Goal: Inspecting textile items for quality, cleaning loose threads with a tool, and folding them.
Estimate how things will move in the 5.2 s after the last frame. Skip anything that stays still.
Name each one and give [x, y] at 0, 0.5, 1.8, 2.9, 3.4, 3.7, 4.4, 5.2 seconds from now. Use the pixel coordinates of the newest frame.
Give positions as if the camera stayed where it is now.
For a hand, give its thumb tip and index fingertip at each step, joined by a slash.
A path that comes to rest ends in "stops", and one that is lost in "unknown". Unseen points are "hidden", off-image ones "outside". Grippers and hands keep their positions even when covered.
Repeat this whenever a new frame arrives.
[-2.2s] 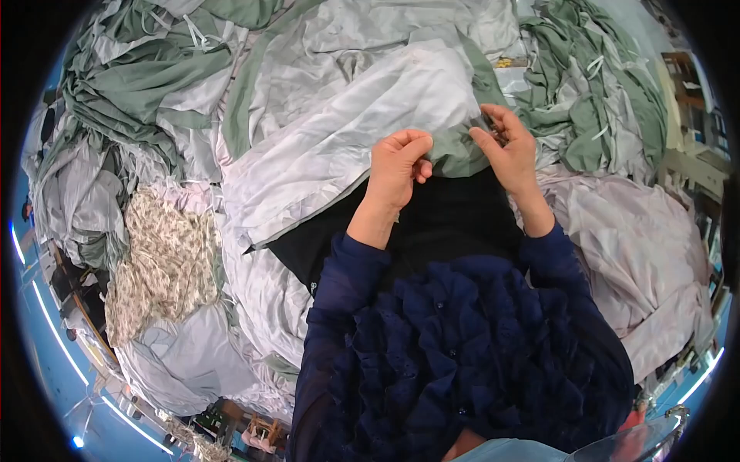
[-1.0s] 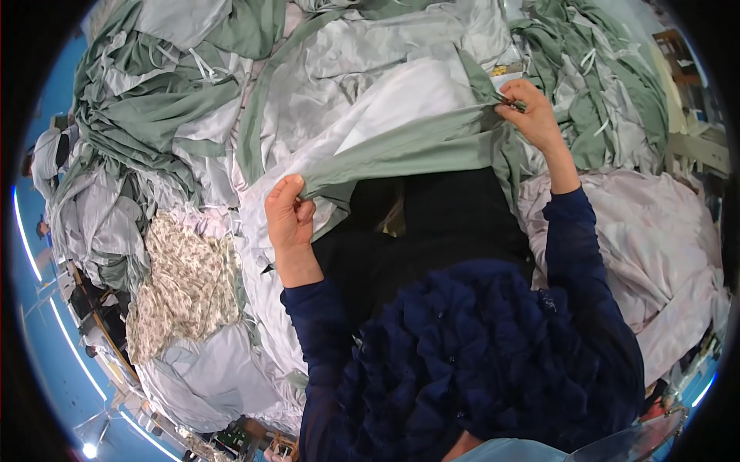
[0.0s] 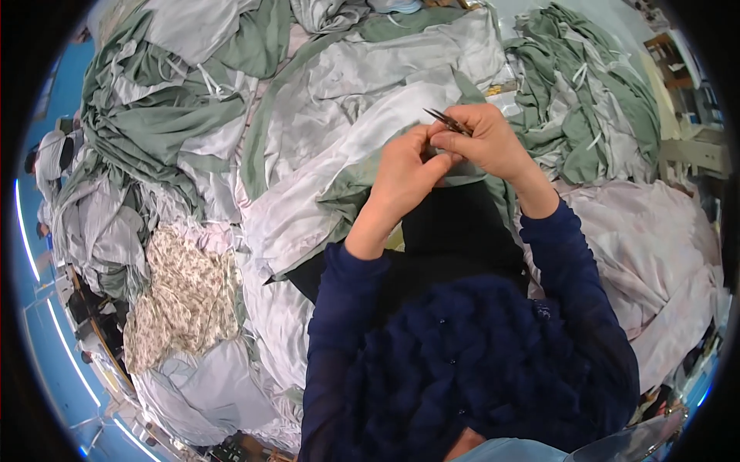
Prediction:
green and white duvet cover: [370, 133] [359, 140] [357, 148] [332, 163] [336, 162] [338, 162] [354, 148] [354, 148]
black thread snips: [449, 122] [434, 158] [541, 92] [415, 240] [417, 239] [419, 238] hidden hidden
left hand: [449, 156]/[443, 141] [397, 171]/[401, 171] [376, 185]/[381, 185] [375, 223]/[380, 228] [378, 224]/[383, 229] [377, 224]/[380, 229] [373, 211]/[372, 206] [352, 226]/[352, 231]
right hand: [440, 136]/[439, 135] [426, 173]/[427, 166] [518, 97]/[517, 98] [395, 222]/[388, 226] [398, 223]/[390, 226] [400, 222]/[393, 229] [426, 233]/[417, 232] [458, 207]/[448, 206]

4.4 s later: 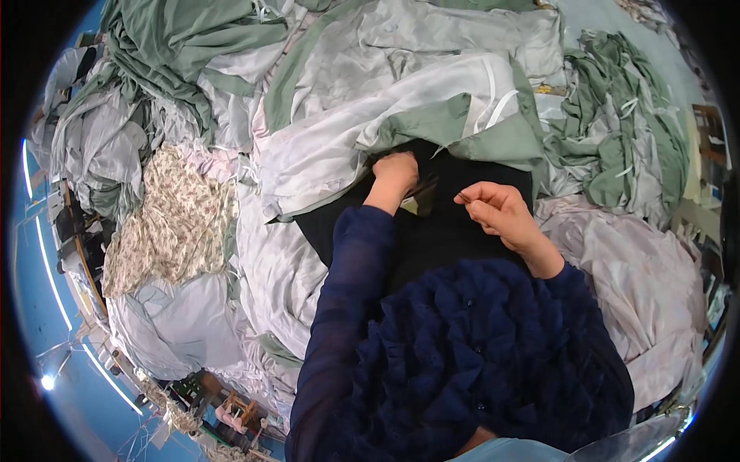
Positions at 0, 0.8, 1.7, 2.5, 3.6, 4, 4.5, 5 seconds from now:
green and white duvet cover: [393, 102] [393, 102] [415, 88] [426, 83] [376, 82] [385, 108] [411, 102] [393, 106]
black thread snips: hidden hidden [478, 144] hidden [559, 90] [560, 101] [561, 128] [562, 141]
left hand: [406, 167]/[404, 161] [385, 176]/[383, 181] [464, 147]/[466, 143] [462, 146]/[459, 142] [92, 252]/[98, 227] [168, 238]/[173, 238] [354, 147]/[343, 134] [498, 144]/[498, 124]
right hand: [471, 205]/[459, 200] [509, 189]/[497, 184] [485, 148]/[480, 130] [578, 138]/[577, 132] [543, 94]/[540, 82] [548, 106]/[549, 95] [550, 131]/[550, 119] [552, 141]/[554, 133]

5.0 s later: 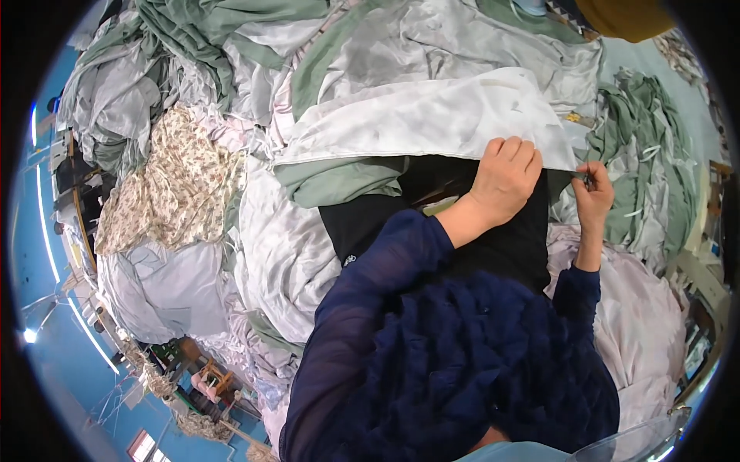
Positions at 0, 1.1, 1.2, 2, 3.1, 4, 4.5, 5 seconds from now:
green and white duvet cover: [428, 110] [495, 105] [500, 106] [517, 120] [470, 97] [385, 143] [410, 163] [455, 153]
black thread snips: [587, 180] [600, 192] [602, 194] [631, 206] hidden [487, 186] [520, 211] [478, 221]
left hand: [532, 175]/[535, 156] [276, 126]/[277, 118] [273, 128]/[273, 120] [258, 136]/[259, 132] [369, 159]/[348, 126] [446, 198]/[439, 170] [292, 155]/[273, 152] [316, 146]/[300, 137]
right hand: [578, 178]/[581, 171] [596, 197]/[601, 185] [598, 198]/[603, 186] [632, 205]/[635, 197] [638, 191]/[640, 194] [457, 219]/[468, 131] [477, 213]/[479, 193] [690, 205]/[686, 186]

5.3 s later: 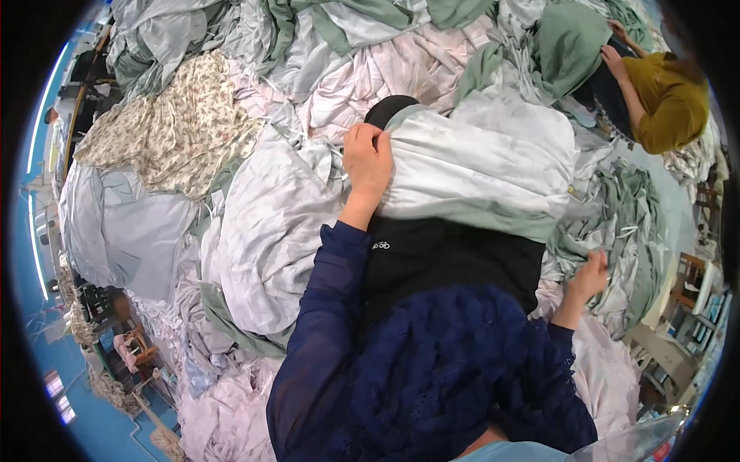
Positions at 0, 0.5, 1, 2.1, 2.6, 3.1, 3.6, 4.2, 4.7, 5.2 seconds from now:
green and white duvet cover: [480, 162] [463, 168] [472, 166] [524, 173] [574, 197] [577, 177] [521, 166] [499, 149] [481, 151] [482, 148]
black thread snips: [490, 221] [457, 227] [532, 212] [643, 246] hidden hidden hidden hidden [496, 130] [480, 150]
left hand: [384, 135]/[377, 132] [374, 134]/[373, 141] [381, 141]/[378, 145] [466, 177]/[487, 171] [507, 179]/[511, 171] [330, 43]/[326, 52] [344, 101]/[342, 108] [352, 107]/[351, 115] [356, 113]/[355, 121] [356, 118]/[356, 126]
right hand: [597, 250]/[599, 248] [457, 226]/[447, 213] [519, 201]/[515, 190] [617, 222]/[622, 217] unknown

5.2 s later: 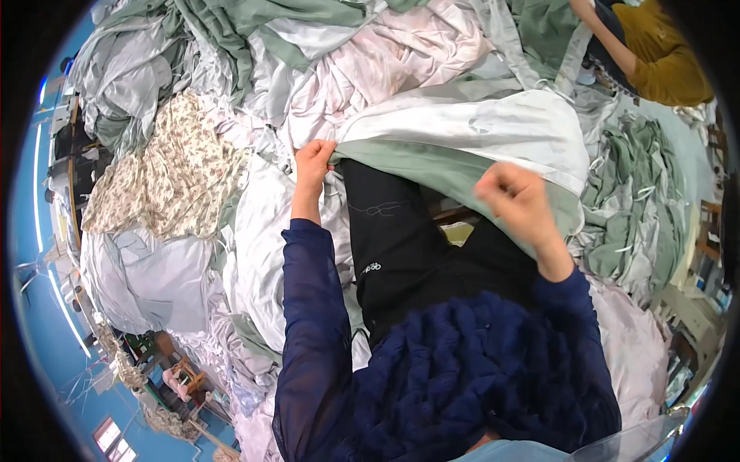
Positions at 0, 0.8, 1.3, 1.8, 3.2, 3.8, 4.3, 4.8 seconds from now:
green and white duvet cover: [474, 144] [479, 147] [470, 148] [472, 143] [554, 173] [575, 185] [571, 180] [572, 178]
black thread snips: [469, 155] [444, 197] [428, 198] [444, 214] [672, 311] [664, 301] [661, 297] [670, 306]
loose white thread: [378, 209] [378, 209] [396, 200] hidden hidden hidden hidden hidden
left hand: [332, 141]/[334, 150] [343, 137]/[341, 145] [343, 138]/[340, 146] [337, 138]/[336, 147] [455, 158]/[457, 146] [514, 143]/[512, 144] [505, 148]/[500, 146] [520, 154]/[514, 150]
right hand: [479, 189]/[483, 193] [460, 200]/[446, 189] [429, 197]/[433, 193] [459, 218]/[453, 209] [649, 301]/[654, 299] [671, 311]/[672, 312] [655, 286]/[654, 289] [666, 294]/[665, 292]

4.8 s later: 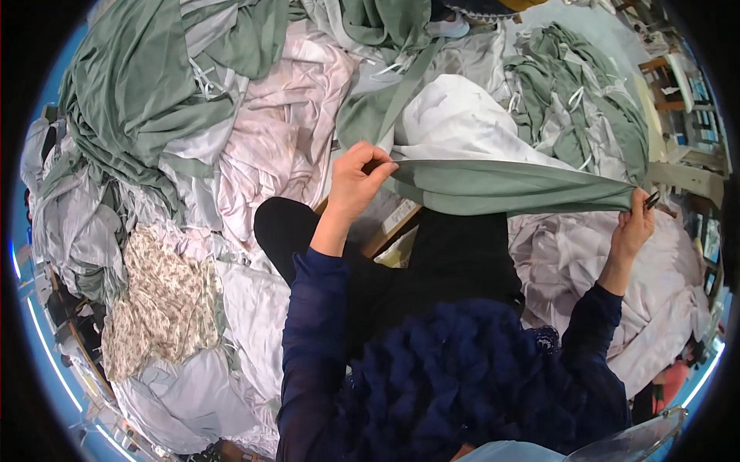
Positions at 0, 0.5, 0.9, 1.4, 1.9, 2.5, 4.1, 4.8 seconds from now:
green and white duvet cover: [462, 150] [459, 152] [464, 154] [458, 137] [435, 144] [445, 141] [240, 446] [250, 451]
black thread snips: [651, 201] [630, 210] [620, 217] [522, 176] [496, 164] [509, 163] [138, 46] [510, 161]
left hand: [394, 164]/[386, 164] [388, 182]/[385, 181] [385, 187]/[385, 185] [428, 205]/[420, 162] [378, 136]/[371, 135] [343, 165]/[356, 139] [372, 442]/[356, 447] outside
right hand: [640, 192]/[638, 190] [621, 200]/[624, 198] [612, 207]/[617, 204] [502, 186]/[514, 148] [473, 163]/[481, 151] [487, 178]/[501, 141] [127, 87]/[151, 82] outside

